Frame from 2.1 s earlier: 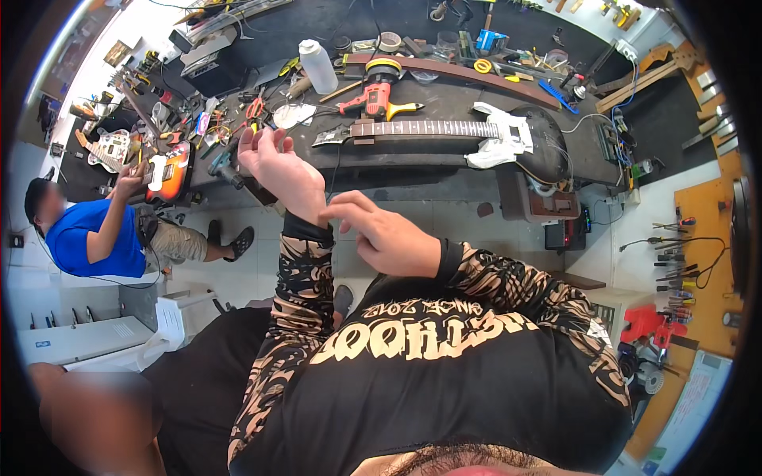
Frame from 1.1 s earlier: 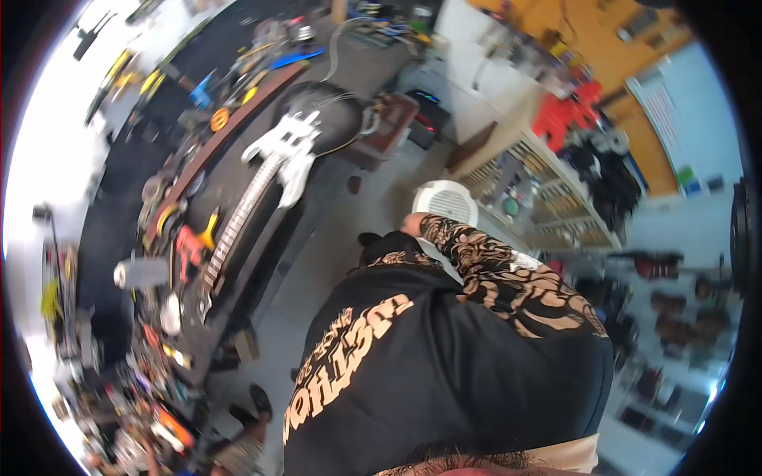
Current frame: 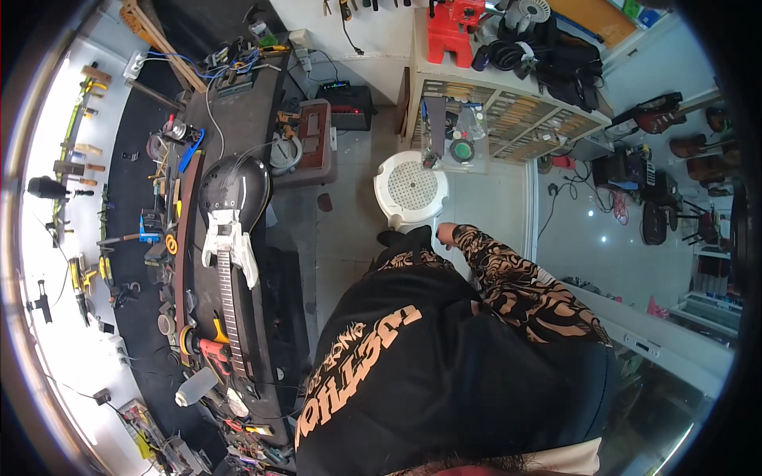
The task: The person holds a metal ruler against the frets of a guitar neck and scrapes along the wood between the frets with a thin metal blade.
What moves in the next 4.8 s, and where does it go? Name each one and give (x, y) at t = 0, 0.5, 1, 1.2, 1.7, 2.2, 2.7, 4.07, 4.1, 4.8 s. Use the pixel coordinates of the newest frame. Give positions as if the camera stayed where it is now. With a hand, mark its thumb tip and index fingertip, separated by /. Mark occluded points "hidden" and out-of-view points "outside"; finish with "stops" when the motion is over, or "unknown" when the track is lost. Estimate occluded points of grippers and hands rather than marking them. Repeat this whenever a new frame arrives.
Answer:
clear plastic parts drawer: (455, 134) (455, 134) (449, 138) (456, 126) (436, 139) hidden hidden hidden hidden hidden
left hand: (334, 352)/(332, 341) (325, 317)/(319, 308) (343, 344)/(338, 339) (346, 337)/(341, 331) (364, 320)/(358, 315) (395, 329)/(390, 329) (359, 329)/(357, 327) (286, 345)/(280, 353) stops
right hand: (443, 243)/(444, 244) (441, 195)/(437, 197) (442, 178)/(441, 178) (454, 147)/(452, 145) (429, 183)/(428, 186) (395, 159)/(389, 161) (364, 225)/(362, 225) (285, 104)/(268, 99) (284, 104)/(268, 99) (285, 96)/(266, 95)

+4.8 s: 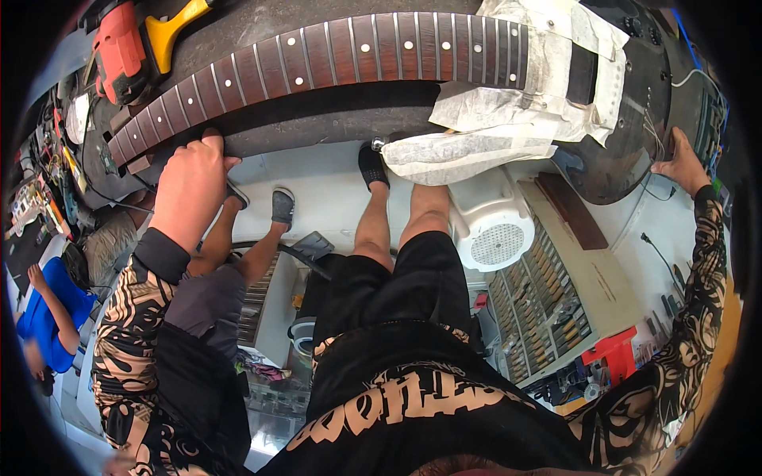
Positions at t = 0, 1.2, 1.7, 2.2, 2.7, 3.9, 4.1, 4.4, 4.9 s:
thin metal blade: hidden hidden hidden hidden hidden hidden hidden (348, 409) (229, 412)
left hand: (231, 159)/(207, 155) (246, 174)/(219, 158) (219, 174)/(198, 163) (234, 189)/(212, 187) (224, 177)/(213, 178) (233, 154)/(224, 158) (315, 177)/(290, 172) (273, 413)/(292, 349) (231, 413)/(254, 403)
right hand: (659, 168)/(670, 131) (637, 168)/(656, 136) (669, 134)/(669, 128) unknown

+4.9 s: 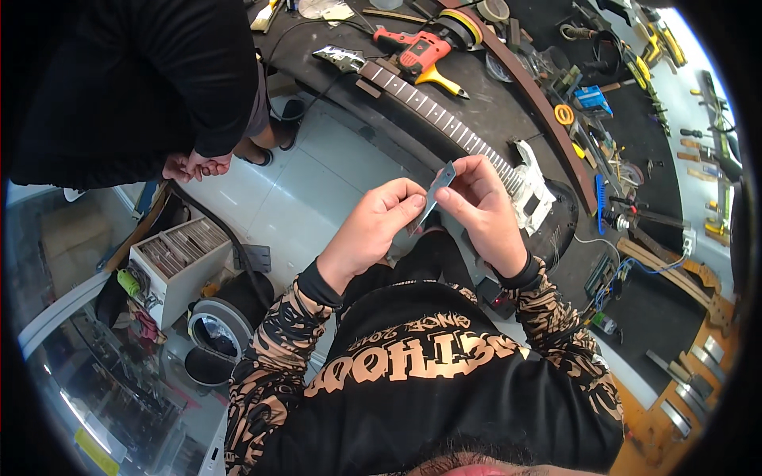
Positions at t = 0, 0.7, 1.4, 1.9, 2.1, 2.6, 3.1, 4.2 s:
thin metal blade: (436, 193) (425, 130) (388, 112) (384, 83) (378, 81) (387, 88) (379, 83) (389, 93)
left hand: (422, 198)/(431, 204) (417, 137)/(423, 149) (379, 124)/(378, 118) (375, 100)/(372, 89) (371, 96)/(369, 86) (379, 104)/(376, 90) (373, 100)/(371, 85) (381, 111)/(378, 95)
right hand: (436, 190)/(447, 171) (427, 139)/(419, 117) (444, 84)/(437, 70) (399, 75)/(385, 65) (395, 74)/(382, 66) (404, 83)/(392, 76) (394, 77)/(384, 69) (404, 88)/(393, 80)

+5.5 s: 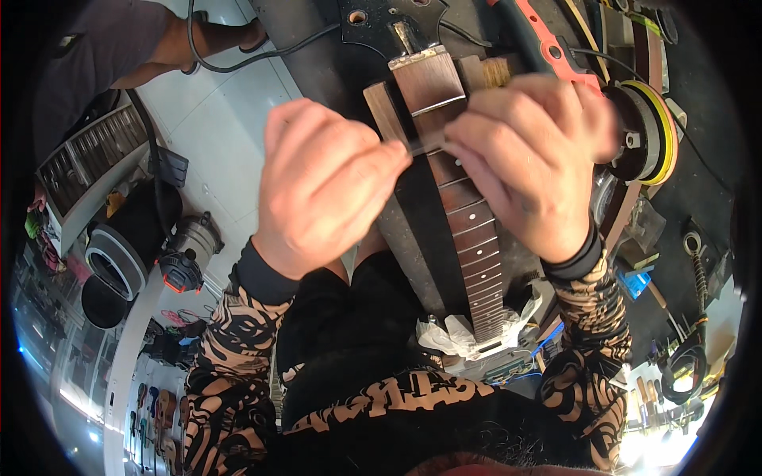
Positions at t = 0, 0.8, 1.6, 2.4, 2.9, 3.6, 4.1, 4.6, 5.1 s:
thin metal blade: (425, 144) (423, 118) (439, 113) (436, 118) (433, 125) (424, 103) (400, 96) (370, 118) (370, 140)
left hand: (389, 164)/(398, 149) (388, 140)/(389, 129) (397, 136)/(408, 119) (396, 141)/(402, 123) (389, 151)/(403, 134) (386, 119)/(394, 107) (372, 111)/(378, 96) (351, 146)/(348, 128) (347, 164)/(343, 154)
right hand: (465, 149)/(462, 131) (460, 124)/(457, 103) (481, 117)/(469, 86) (474, 115)/(468, 93) (472, 127)/(465, 107) (467, 108)/(463, 85) (567, 105)/(579, 66) (550, 174)/(569, 162) (545, 228)/(555, 217)

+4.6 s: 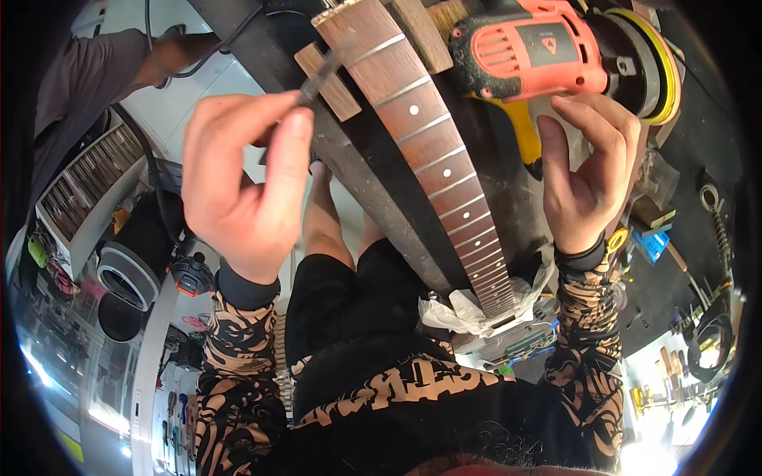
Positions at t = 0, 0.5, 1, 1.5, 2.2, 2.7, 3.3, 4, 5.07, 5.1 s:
thin metal blade: (314, 83) (316, 104) (305, 123) (465, 185) (465, 195) (449, 172) (450, 185) (453, 165) (452, 192) (448, 185)
left hand: (301, 116)/(290, 97) (298, 135)/(288, 124) (290, 154)/(281, 149) (426, 189)/(434, 191) (427, 192)/(447, 193) (418, 182)/(435, 183) (411, 186)/(431, 191) (423, 177)/(435, 181) (415, 196)/(432, 198) (413, 193)/(430, 194)
right hand: (539, 119)/(556, 99) (545, 184)/(556, 171) (542, 205)/(544, 186) (494, 184)/(504, 158) (480, 178)/(498, 178) (465, 174)/(472, 164) (477, 183)/(485, 180) (479, 172)/(490, 163) (478, 183)/(475, 172) (476, 179)/(474, 168)

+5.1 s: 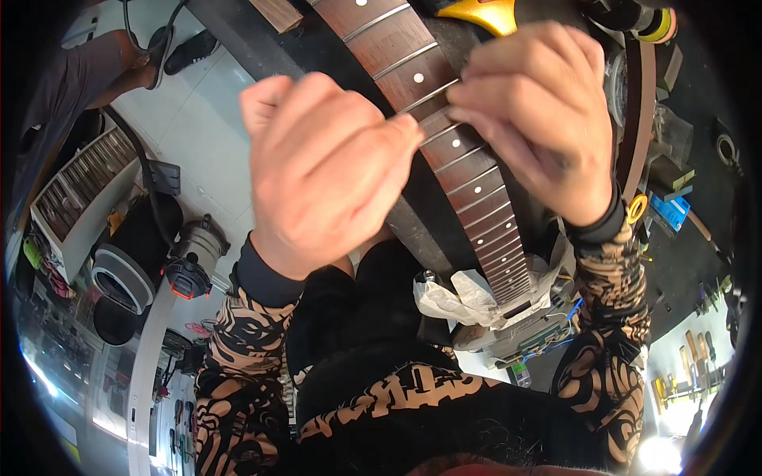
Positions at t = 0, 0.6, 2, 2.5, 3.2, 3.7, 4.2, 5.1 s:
thin metal blade: (435, 121) (434, 140) (396, 109) (355, 79) (183, 89) (405, 101) (371, 56) (362, 61)
left hand: (395, 141)/(411, 129) (388, 155)/(409, 144) (362, 137)/(366, 126) (328, 118)/(321, 111) (167, 101)/(190, 83) (365, 131)/(372, 89) (334, 94)/(328, 62) (332, 100)/(322, 69)
right hand: (470, 117)/(463, 93) (471, 138)/(461, 118) (448, 117)/(428, 89) (455, 72)/(423, 4) (532, 81)/(540, 45) (445, 114)/(416, 66) (426, 47)/(399, 13) (413, 54)/(393, 16)

